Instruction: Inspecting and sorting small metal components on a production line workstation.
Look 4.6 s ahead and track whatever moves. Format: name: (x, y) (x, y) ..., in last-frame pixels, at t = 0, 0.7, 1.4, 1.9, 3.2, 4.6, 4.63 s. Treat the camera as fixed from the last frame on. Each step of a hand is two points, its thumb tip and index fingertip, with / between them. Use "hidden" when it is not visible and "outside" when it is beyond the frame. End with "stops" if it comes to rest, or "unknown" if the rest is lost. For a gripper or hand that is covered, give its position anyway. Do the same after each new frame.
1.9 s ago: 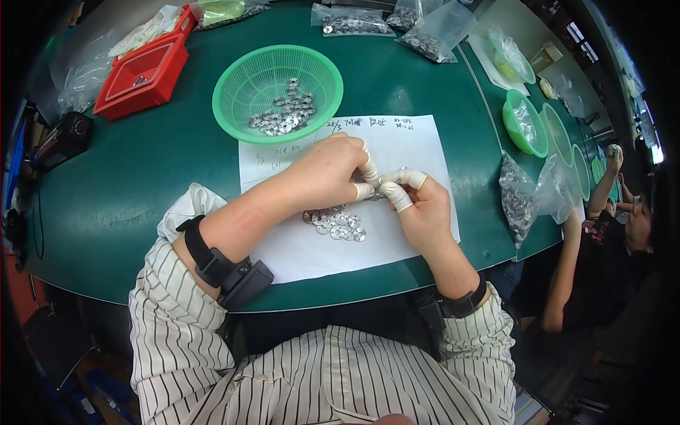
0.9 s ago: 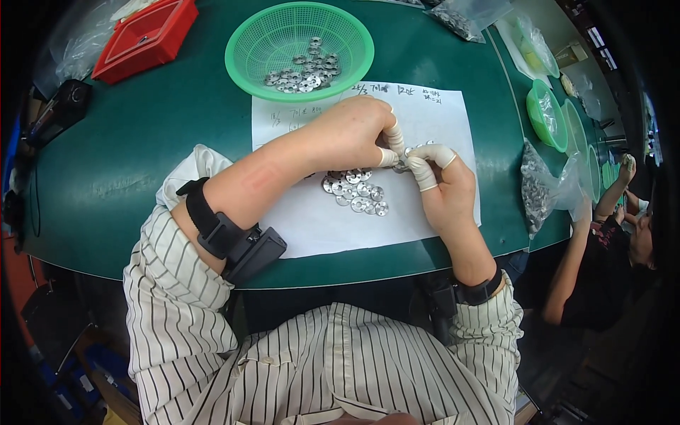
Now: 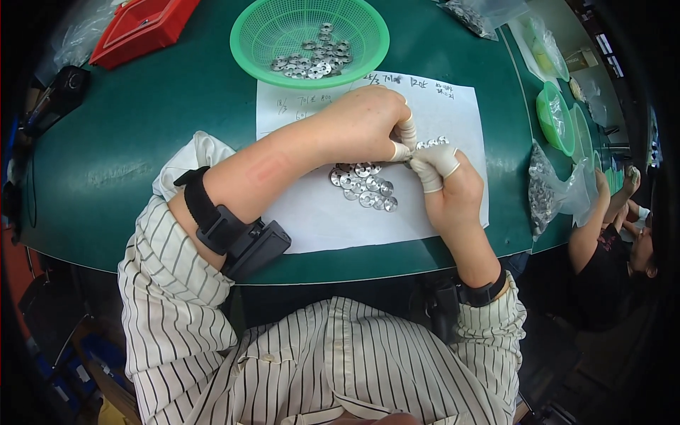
left hand: (397, 151)/(398, 142) (399, 158)/(400, 147) (399, 152)/(400, 141) (401, 157)/(399, 143) (400, 157)/(399, 142) (400, 139)/(386, 120) (399, 137)/(385, 119)
right hand: (418, 155)/(420, 154) (429, 151)/(430, 147) (413, 152)/(416, 149) (424, 155)/(425, 151) (414, 157)/(417, 154) (446, 111)/(442, 114) (447, 110)/(443, 113)

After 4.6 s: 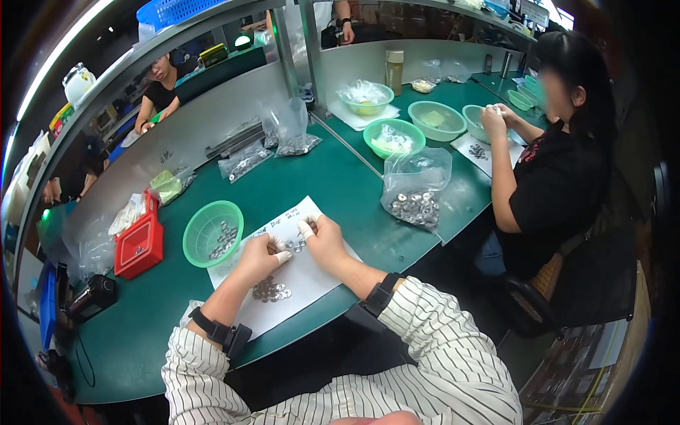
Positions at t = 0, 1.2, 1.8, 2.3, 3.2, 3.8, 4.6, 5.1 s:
left hand: (290, 254)/(280, 249) (301, 253)/(294, 244) (305, 245)/(299, 238) (299, 244)/(293, 237) (285, 294)/(289, 280) (287, 265)/(288, 256) (289, 257)/(289, 253) (292, 267)/(290, 259)
right hand: (301, 221)/(304, 223) (301, 218)/(305, 220) (305, 216)/(307, 217) (305, 214)/(307, 216) (303, 221)/(306, 222) (301, 227)/(305, 226) (305, 239)/(304, 236) (302, 246)/(303, 244)

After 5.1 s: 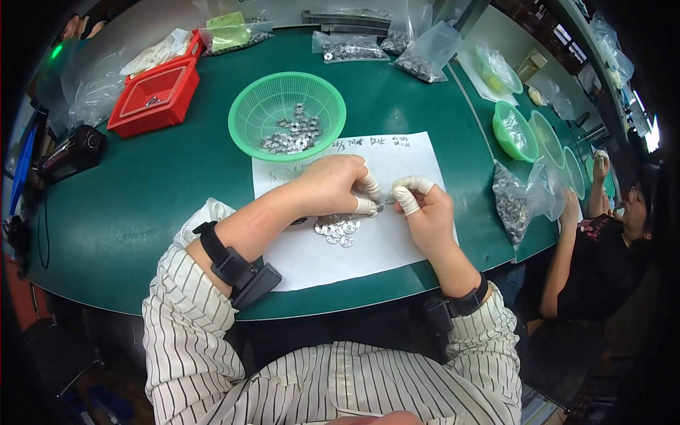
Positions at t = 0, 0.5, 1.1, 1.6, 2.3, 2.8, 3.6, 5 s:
right hand: (396, 190)/(395, 186) (394, 193)/(395, 189) (389, 197)/(390, 195) (384, 199)/(387, 197) (390, 203)/(391, 199) (382, 206)/(386, 202) (385, 198)/(386, 197) (395, 191)/(392, 190)

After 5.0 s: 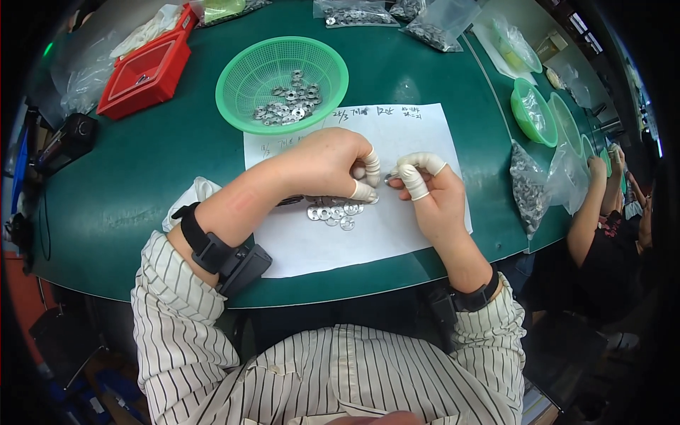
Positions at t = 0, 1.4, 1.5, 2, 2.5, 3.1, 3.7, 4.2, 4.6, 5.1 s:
small silver metal disc: hidden (379, 189) (385, 179) (381, 175) (378, 177) (390, 183) stops
left hand: (366, 197)/(366, 184) (369, 187)/(373, 180) (374, 185)/(374, 176) (369, 176)/(375, 169) (368, 177)/(374, 169) (377, 187)/(373, 175) (373, 185)/(372, 171) (372, 185)/(371, 173) (377, 187)/(372, 171) (379, 192)/(374, 173)
right hand: (402, 169)/(398, 167) (400, 174)/(401, 172) (395, 175)/(395, 172) (385, 179)/(387, 176) (380, 185)/(382, 180) (396, 183)/(396, 179) (385, 190)/(387, 185) (382, 189)/(386, 185) (390, 186)/(393, 181) (387, 189)/(391, 183)

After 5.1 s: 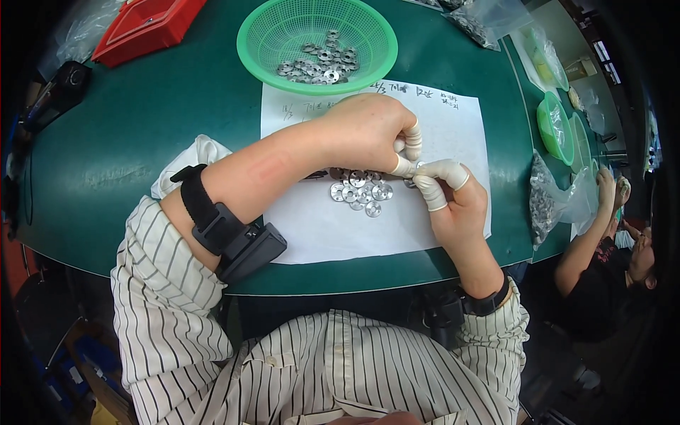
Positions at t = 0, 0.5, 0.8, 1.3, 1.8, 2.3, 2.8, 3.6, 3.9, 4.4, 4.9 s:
left hand: (407, 177)/(402, 155) (404, 174)/(402, 153) (401, 170)/(398, 154) (403, 187)/(402, 172) (392, 181)/(394, 168) (397, 182)/(398, 166) (398, 181)/(399, 169) (398, 187)/(395, 164) (396, 186)/(394, 164) (400, 183)/(396, 163) (402, 182)/(397, 164)
right hand: (417, 176)/(421, 171) (408, 180)/(417, 178) (407, 178)/(416, 176) (435, 155)/(435, 151) (421, 164)/(423, 162) (418, 173)/(423, 169) (413, 177)/(420, 175) (415, 170)/(417, 164) (410, 173)/(415, 169) (413, 171)/(417, 168) (416, 178)/(420, 174)

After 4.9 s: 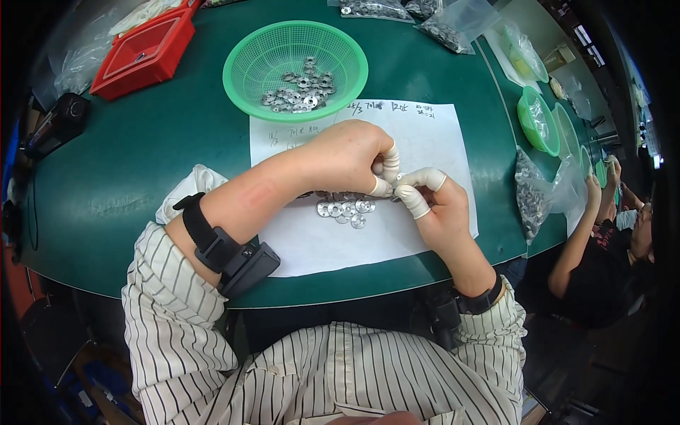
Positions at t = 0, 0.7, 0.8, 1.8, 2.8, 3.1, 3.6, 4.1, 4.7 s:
left hand: (385, 194)/(380, 177) (381, 191)/(381, 176) (381, 192)/(381, 177) (382, 192)/(379, 173) (355, 179)/(359, 165) (346, 169)/(348, 160) (350, 162)/(351, 154) (354, 166)/(356, 158) (372, 179)/(373, 172)
right hand: (399, 188)/(403, 184) (390, 194)/(397, 192) (391, 193)/(398, 191) (429, 149)/(428, 150) (407, 136)/(409, 137) (397, 139)/(398, 139) (396, 137)/(398, 138) (400, 144)/(403, 144) (408, 164)/(406, 161)

